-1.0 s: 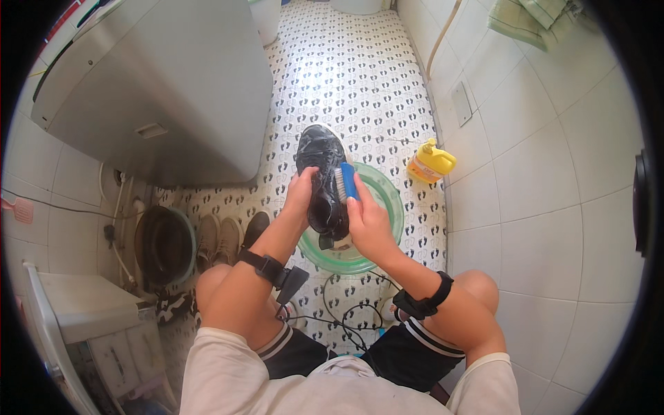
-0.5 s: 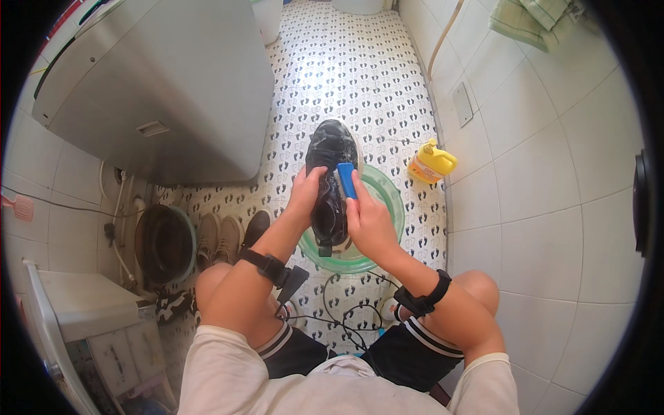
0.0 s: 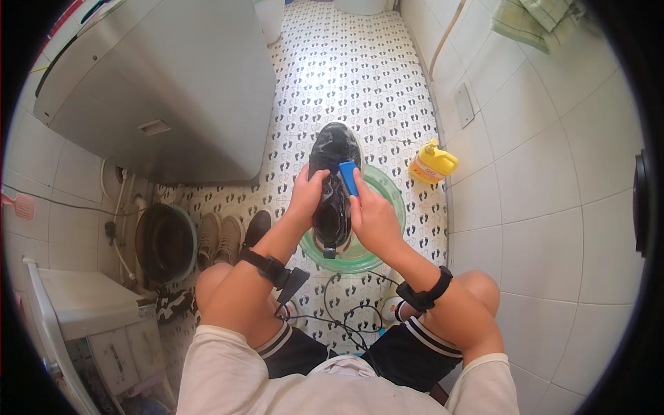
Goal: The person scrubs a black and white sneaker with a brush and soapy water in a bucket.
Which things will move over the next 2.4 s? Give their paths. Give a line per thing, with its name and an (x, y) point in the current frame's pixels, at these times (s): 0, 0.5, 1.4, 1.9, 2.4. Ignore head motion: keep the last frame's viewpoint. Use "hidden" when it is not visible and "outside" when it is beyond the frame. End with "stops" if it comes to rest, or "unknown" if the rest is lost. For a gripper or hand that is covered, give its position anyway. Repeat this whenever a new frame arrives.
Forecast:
blue scrub brush: (350, 178) (348, 181) (342, 191) stops

